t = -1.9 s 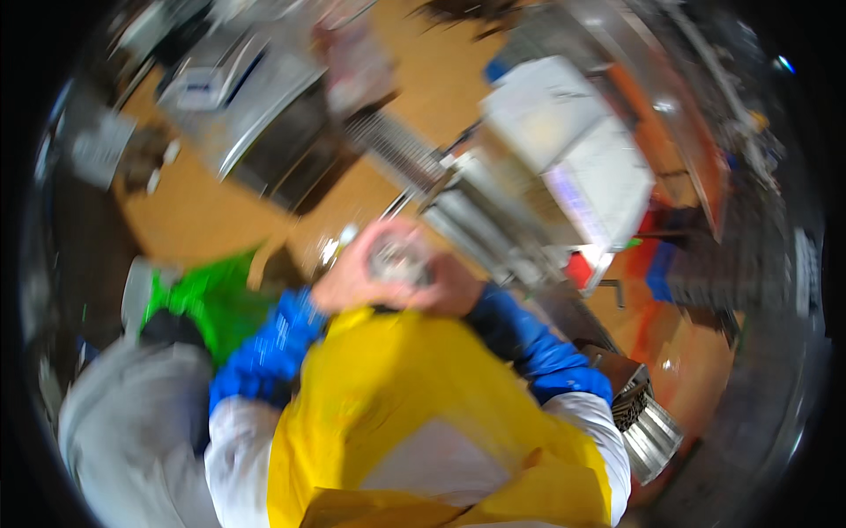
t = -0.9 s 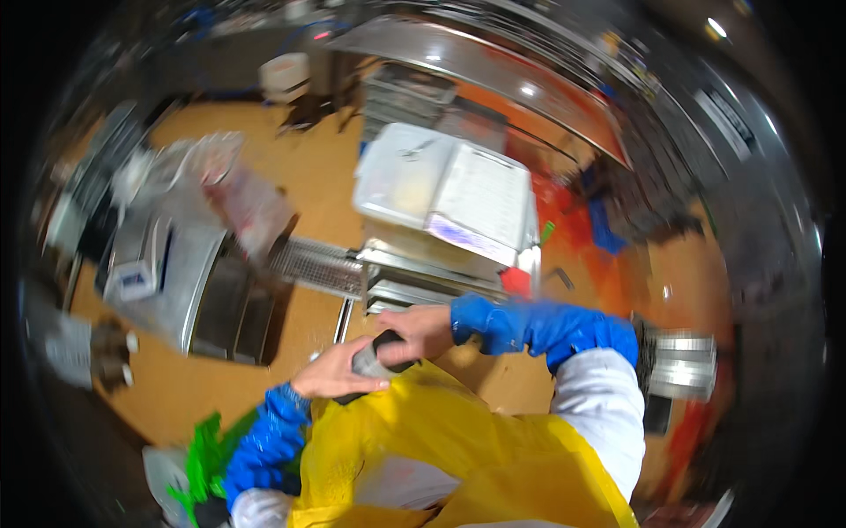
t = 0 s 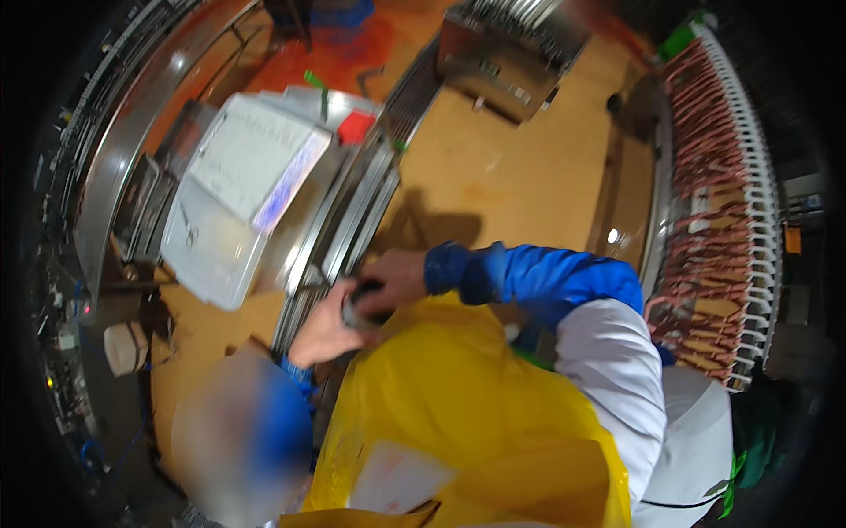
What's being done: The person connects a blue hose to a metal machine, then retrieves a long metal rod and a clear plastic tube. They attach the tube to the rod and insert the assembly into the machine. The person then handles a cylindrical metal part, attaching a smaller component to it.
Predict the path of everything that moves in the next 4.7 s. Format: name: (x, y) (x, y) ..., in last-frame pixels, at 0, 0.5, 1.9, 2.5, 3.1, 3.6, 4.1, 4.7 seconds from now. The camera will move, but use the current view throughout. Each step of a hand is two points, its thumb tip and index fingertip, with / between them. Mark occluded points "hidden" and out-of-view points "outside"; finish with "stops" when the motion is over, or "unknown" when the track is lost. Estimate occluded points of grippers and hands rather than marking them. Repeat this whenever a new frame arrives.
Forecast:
plastic cylindrical case with black ends: (361, 305) (409, 308) (450, 274) hidden hidden hidden hidden hidden
clear plastic cylindrical case with black bands: hidden hidden (334, 185) (365, 306) (413, 250) (524, 210) (591, 206) (597, 243)
translucent plastic screw cap: hidden hidden hidden (349, 308) (426, 244) (535, 218) (603, 219) (594, 257)
left hand: (380, 338)/(362, 284) (407, 329)/(413, 288) (331, 179)/(318, 183) (370, 311)/(353, 299) (415, 267)/(419, 232) (509, 221)/(531, 206) (570, 211)/(590, 215) (585, 246)/(608, 256)
right hand: (367, 319)/(370, 297) (406, 291)/(402, 308) (454, 279)/(466, 274) (326, 185)/(333, 167) (415, 247)/(430, 250) (525, 210)/(528, 207) (597, 206)/(617, 207) (610, 244)/(599, 262)

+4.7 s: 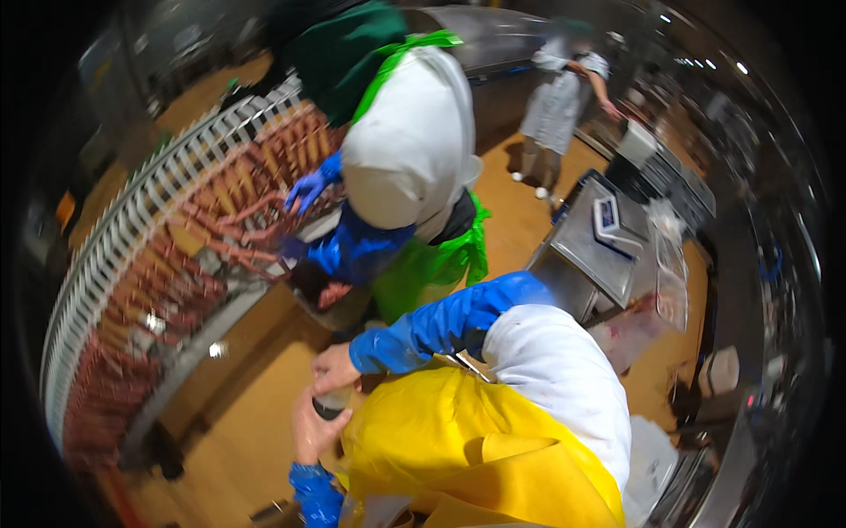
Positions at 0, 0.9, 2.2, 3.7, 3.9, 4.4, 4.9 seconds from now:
clear plastic cylindrical case with black bands: (328, 405) (298, 361) (348, 328) (380, 371) stops
translucent plastic screw cap: (334, 393) (336, 346) (386, 318) (379, 319) (369, 335) stops
cylindrical metal machine part: hidden hidden (343, 365) (341, 351) (344, 347) stops
left hand: (346, 409)/(321, 389) (294, 383)/(279, 368) (326, 358)/(339, 346) (345, 341)/(348, 345) (343, 336)/(354, 335) (359, 330)/(367, 333) (357, 330)/(367, 341)
right hand: (318, 401)/(324, 383) (307, 349)/(274, 329) (350, 300)/(344, 318) (394, 321)/(369, 325) (386, 329)/(349, 337) (388, 337)/(362, 326) (378, 340)/(350, 325)

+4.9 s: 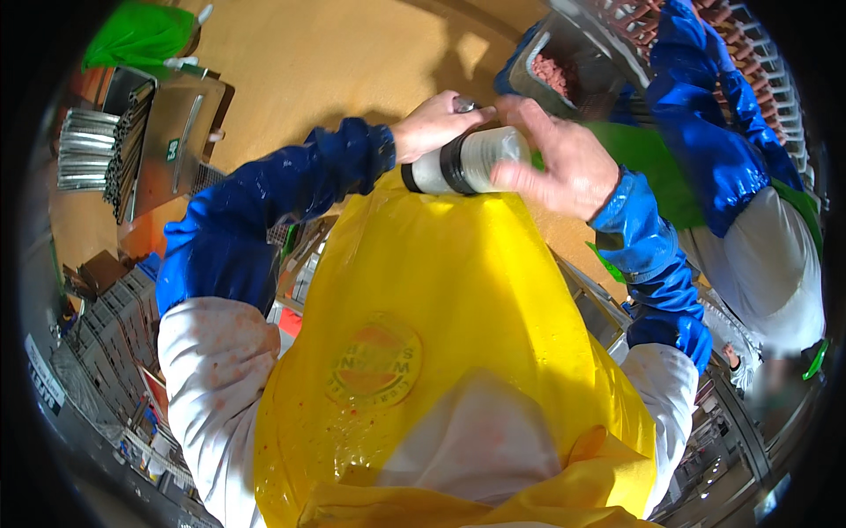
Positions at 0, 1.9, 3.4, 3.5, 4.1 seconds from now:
clear plastic cylindrical case with black bands: (440, 169) (477, 90) hidden hidden hidden
translucent plastic screw cap: (496, 158) (458, 99) hidden hidden hidden
cylindrical metal machine part: (464, 106) (401, 171) hidden hidden (501, 273)
left hand: (492, 113)/(479, 131) (381, 155)/(394, 164) (509, 251)/(528, 247) (508, 246)/(527, 242) (483, 269)/(502, 264)
right hand: (494, 174)/(504, 109) (464, 104)/(470, 76) (345, 248)/(337, 250) stops

